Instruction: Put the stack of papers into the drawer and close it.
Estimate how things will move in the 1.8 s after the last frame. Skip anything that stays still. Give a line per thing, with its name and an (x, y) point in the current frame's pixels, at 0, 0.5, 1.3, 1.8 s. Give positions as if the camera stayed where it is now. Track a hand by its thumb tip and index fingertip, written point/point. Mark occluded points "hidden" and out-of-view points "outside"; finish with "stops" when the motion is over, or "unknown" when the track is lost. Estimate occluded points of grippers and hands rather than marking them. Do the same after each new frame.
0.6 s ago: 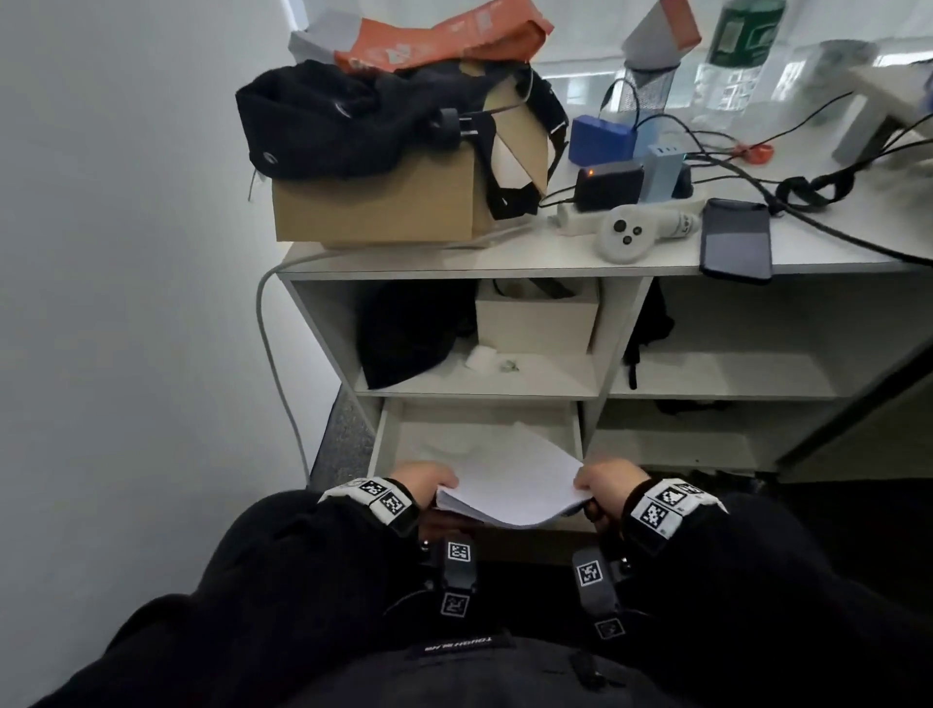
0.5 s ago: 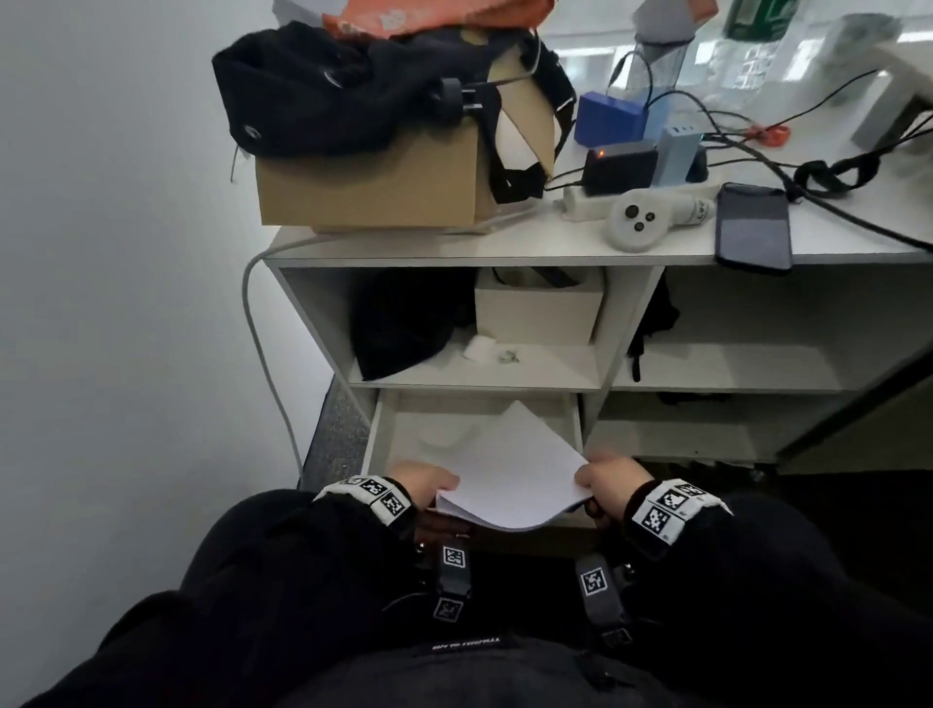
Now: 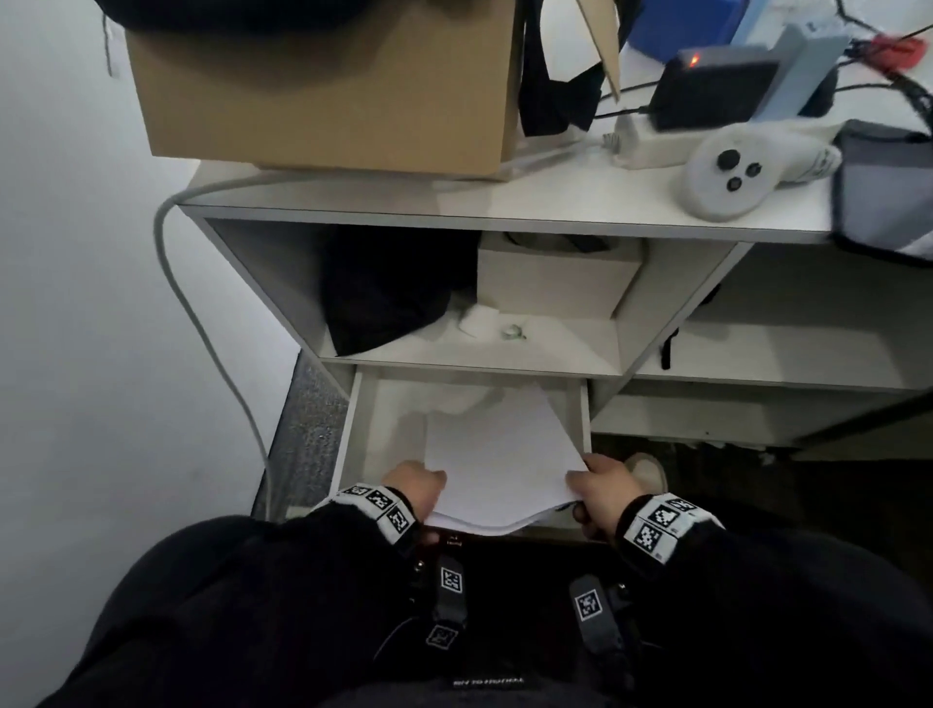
stack of white papers: (499, 461) (514, 445) (514, 436) (514, 436)
left hand: (455, 485)/(430, 477) (465, 463)/(469, 453) (497, 467)/(485, 475) (503, 525)/(484, 534)
right hand: (575, 483)/(564, 484) (573, 471)/(564, 460) (545, 461)/(542, 471) (526, 519)/(529, 526)

